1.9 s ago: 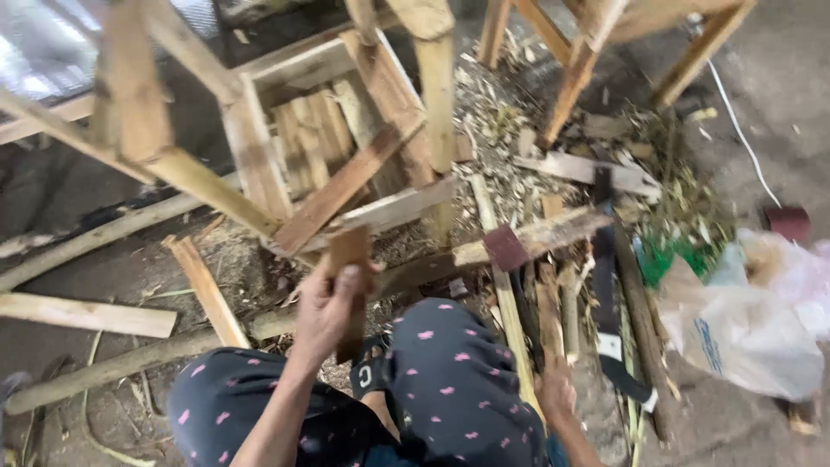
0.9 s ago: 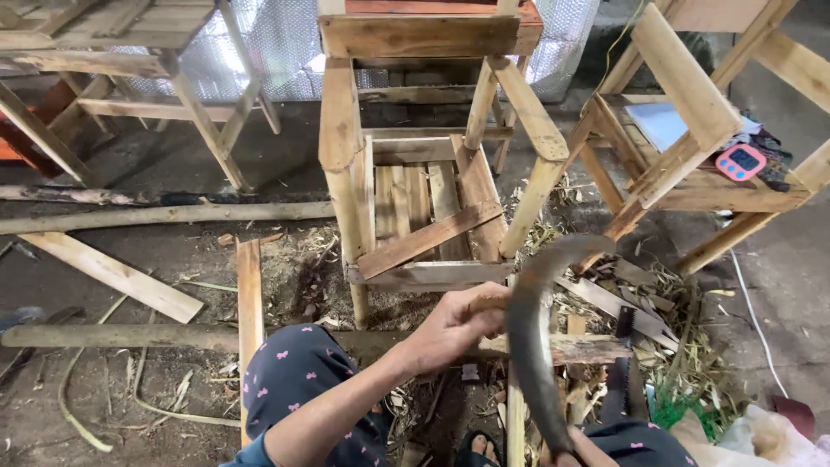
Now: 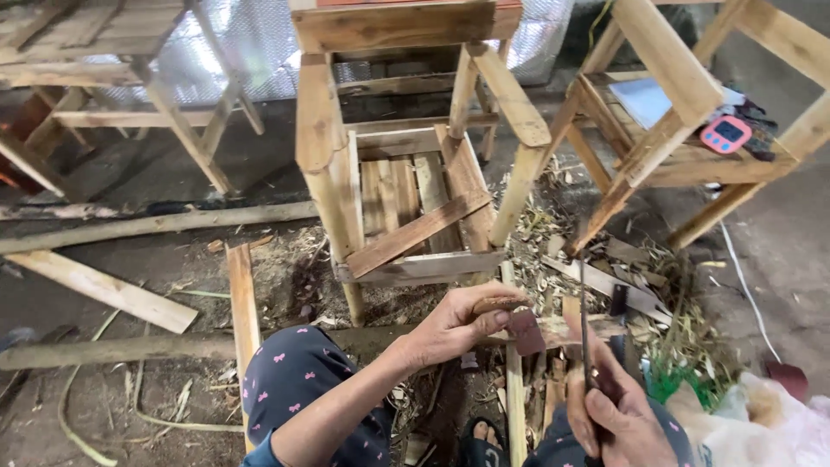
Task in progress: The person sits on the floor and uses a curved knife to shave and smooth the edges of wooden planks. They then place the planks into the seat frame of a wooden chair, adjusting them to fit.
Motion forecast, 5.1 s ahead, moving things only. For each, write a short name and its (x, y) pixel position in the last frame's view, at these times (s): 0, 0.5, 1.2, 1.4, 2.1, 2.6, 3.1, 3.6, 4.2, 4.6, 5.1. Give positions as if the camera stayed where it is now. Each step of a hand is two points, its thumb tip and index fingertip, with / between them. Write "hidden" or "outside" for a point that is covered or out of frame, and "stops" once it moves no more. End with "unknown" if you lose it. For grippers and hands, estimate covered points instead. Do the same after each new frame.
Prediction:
light brown wooden plank: (473, 327) (516, 332) (479, 327) (474, 329) (476, 327) (471, 289) (478, 292) (487, 319) (488, 328) (488, 327) (446, 321)
curved knife: (585, 340) (534, 338) (542, 323) (536, 329) (548, 325) (517, 333) (529, 337) (532, 339) (579, 327) (599, 333) (535, 340)
left hand: (509, 320)/(527, 302) (555, 338)/(568, 319) (529, 332)/(546, 310) (524, 324)/(540, 315) (537, 326)/(555, 304) (523, 318)/(541, 284) (540, 318)/(555, 291) (541, 326)/(563, 299) (527, 322)/(552, 313) (534, 322)/(551, 289) (517, 311)/(524, 305)
right hand: (587, 391)/(571, 314) (528, 385)/(571, 293) (528, 349)/(542, 300) (528, 352)/(539, 294) (545, 341)/(547, 299) (514, 358)/(542, 282) (526, 363)/(560, 293) (528, 359)/(559, 296) (568, 333)/(572, 300) (608, 353)/(571, 303) (532, 362)/(540, 300)

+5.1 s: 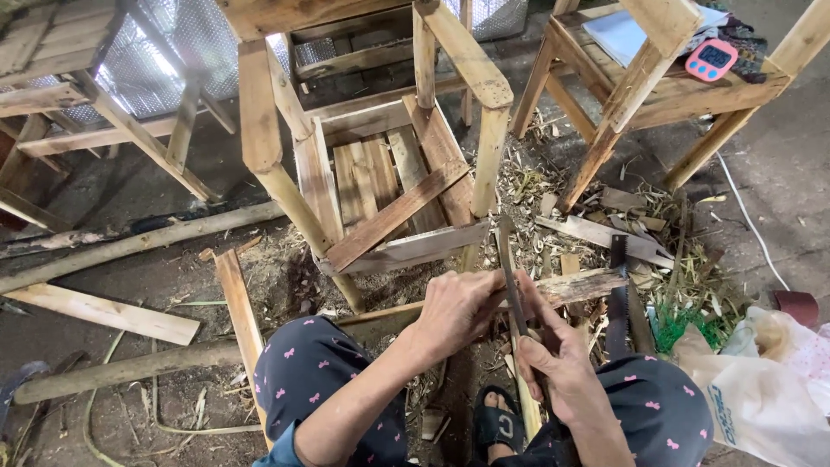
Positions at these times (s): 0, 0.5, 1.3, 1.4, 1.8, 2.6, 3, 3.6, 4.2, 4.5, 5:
light brown wooden plank: (428, 309) (428, 307) (454, 326) (445, 342) (470, 349) (482, 289) (479, 281) (478, 281) (474, 275) (475, 291) (467, 305)
curved knife: (519, 318) (519, 318) (625, 300) (753, 315) (624, 355) (603, 321) (571, 294) (567, 296) (562, 301) (563, 298) (555, 289)
left hand: (500, 288)/(507, 281) (494, 283)/(500, 262) (525, 278)/(532, 269) (503, 286)/(503, 293) (508, 286)/(496, 258) (524, 275)/(527, 273) (537, 269)/(537, 251) (532, 269)/(537, 245) (527, 263)/(547, 254) (517, 270)/(540, 261) (521, 290)/(529, 280)
right hand: (517, 342)/(522, 274) (514, 338)/(525, 277) (645, 347)/(621, 311) (776, 344)/(720, 283) (649, 417)/(647, 410) (590, 356)/(586, 351) (565, 330)/(568, 317) (562, 329)/(565, 317) (559, 338)/(565, 326) (560, 330)/(571, 312) (558, 326)/(560, 323)

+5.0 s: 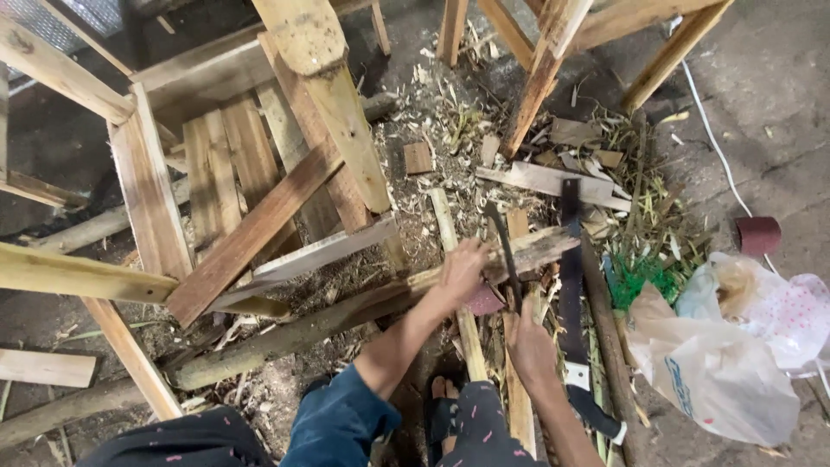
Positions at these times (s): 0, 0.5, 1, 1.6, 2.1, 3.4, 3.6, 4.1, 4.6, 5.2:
light brown wooden plank: (421, 291) (425, 283) (425, 292) (426, 294) (429, 296) (442, 317) (427, 322) (366, 369) outside outside
curved knife: (511, 270) (515, 263) (512, 277) (517, 279) (515, 280) (521, 293) (523, 285) (661, 325) (449, 392) (344, 453)
left hand: (479, 266)/(487, 254) (483, 258)/(490, 250) (481, 273)/(487, 261) (477, 266)/(489, 256) (475, 266)/(490, 257) (479, 285)/(492, 256) (472, 289)/(470, 268) (415, 303)/(427, 304) (312, 415)/(334, 397) outside/(327, 426)
right hand: (516, 315)/(519, 309) (520, 318)/(533, 296) (512, 318)/(522, 300) (512, 318)/(528, 293) (515, 320)/(519, 315) (523, 324)/(545, 295) (511, 296)/(546, 274) (671, 361)/(600, 324) (456, 446)/(441, 395) outside/(359, 371)

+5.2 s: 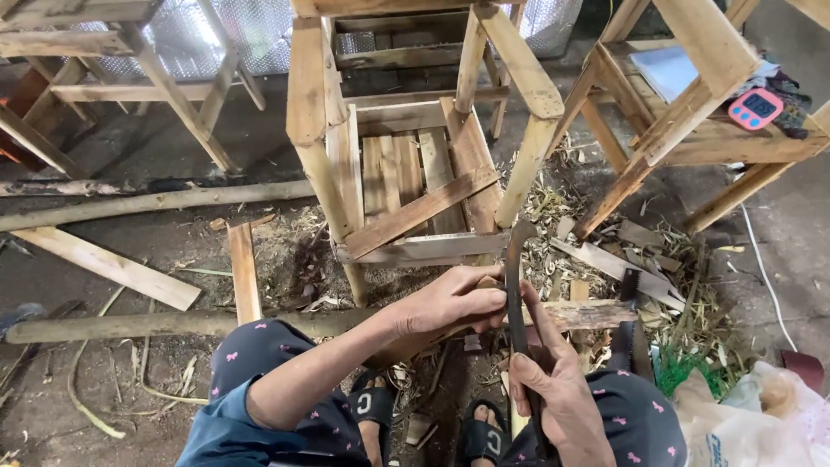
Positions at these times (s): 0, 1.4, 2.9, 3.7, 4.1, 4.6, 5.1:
light brown wooden plank: (428, 331) (454, 331) (500, 299) (493, 254) (454, 263) (444, 275) (438, 269)
curved knife: (517, 327) (548, 322) (638, 320) (602, 334) (578, 332) (507, 321) (544, 306)
left hand: (505, 296)/(522, 298) (490, 271)/(517, 305) (399, 216)/(407, 203) (403, 204)/(389, 192) (449, 216)/(453, 194) (493, 292)/(518, 268) (496, 290)/(512, 267)
right hand: (513, 356)/(526, 285) (550, 342)/(536, 281) (645, 349)/(607, 295) (601, 358)/(589, 305) (578, 347)/(575, 299) (505, 345)/(528, 273) (536, 317)/(539, 274)

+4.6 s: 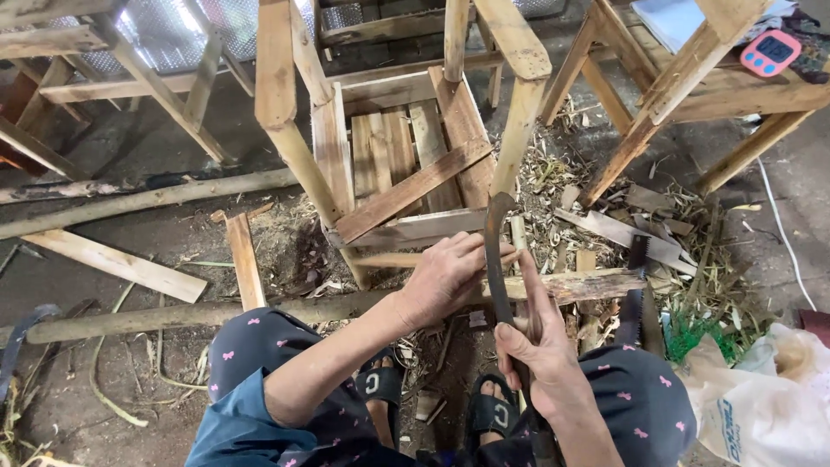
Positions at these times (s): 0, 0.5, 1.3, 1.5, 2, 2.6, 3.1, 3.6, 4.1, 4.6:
light brown wooden plank: (434, 259) (428, 253) (424, 262) (426, 262) (426, 265) (464, 310) (466, 313) (472, 341) (512, 166) (437, 99)
curved knife: (502, 305) (537, 288) (522, 312) (518, 318) (518, 321) (526, 315) (528, 308) (497, 317) (431, 376) (423, 382)
left hand: (488, 274)/(512, 247) (491, 272)/(506, 247) (498, 281)/(510, 263) (496, 283)/(509, 263) (497, 283)/(510, 266) (508, 297)/(511, 300) (491, 276)/(509, 262) (458, 225)/(467, 226) (443, 76)/(452, 58) outside
right hand: (499, 330)/(523, 252) (532, 299)/(535, 252) (529, 327)/(523, 261) (525, 337)/(524, 259) (528, 338)/(525, 262) (540, 334)/(528, 273) (530, 314)/(550, 266) (501, 330)/(537, 273) (410, 402)/(403, 397) unknown

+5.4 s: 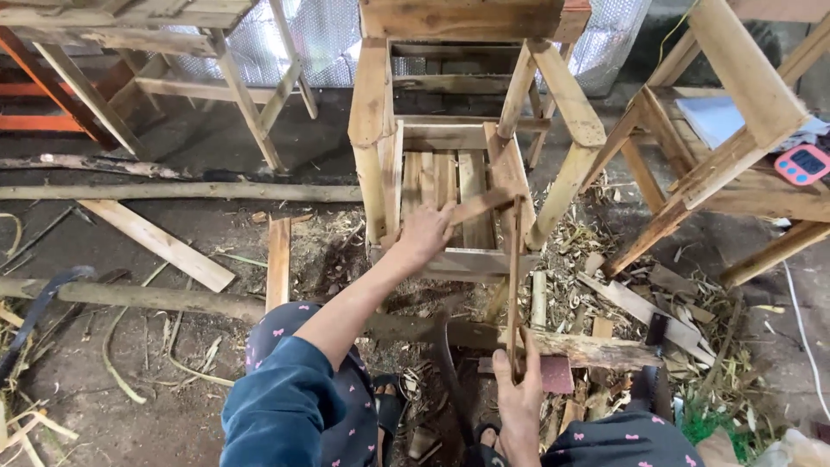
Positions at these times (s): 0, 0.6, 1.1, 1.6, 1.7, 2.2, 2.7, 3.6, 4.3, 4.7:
light brown wooden plank: (515, 285) (482, 288) (497, 217) stops
reddish brown wooden plank: (451, 218) (480, 279) (485, 207) (479, 201) (473, 185) (476, 233) (484, 288) (443, 284) stops
curved knife: (453, 383) (453, 383) (453, 383) (474, 357) (487, 348) (591, 353) (591, 359) (622, 302) (631, 279) (628, 320)
left hand: (450, 221)/(460, 193) (487, 286)/(488, 288) (487, 215)/(491, 214) (481, 209)/(476, 211) (477, 198)/(476, 198) (481, 254)/(494, 228) (504, 290)/(518, 271) (492, 327)/(517, 302) (489, 335)/(517, 304) (537, 327)/(532, 318)
right hand: (497, 354)/(521, 328) (461, 359)/(506, 324) (451, 393)/(468, 358) (452, 399)/(477, 363) (468, 391)/(490, 357) (569, 380)/(555, 370) (572, 382)/(569, 353) (520, 387)/(531, 312) (514, 382)/(534, 319) (586, 358)/(615, 317)

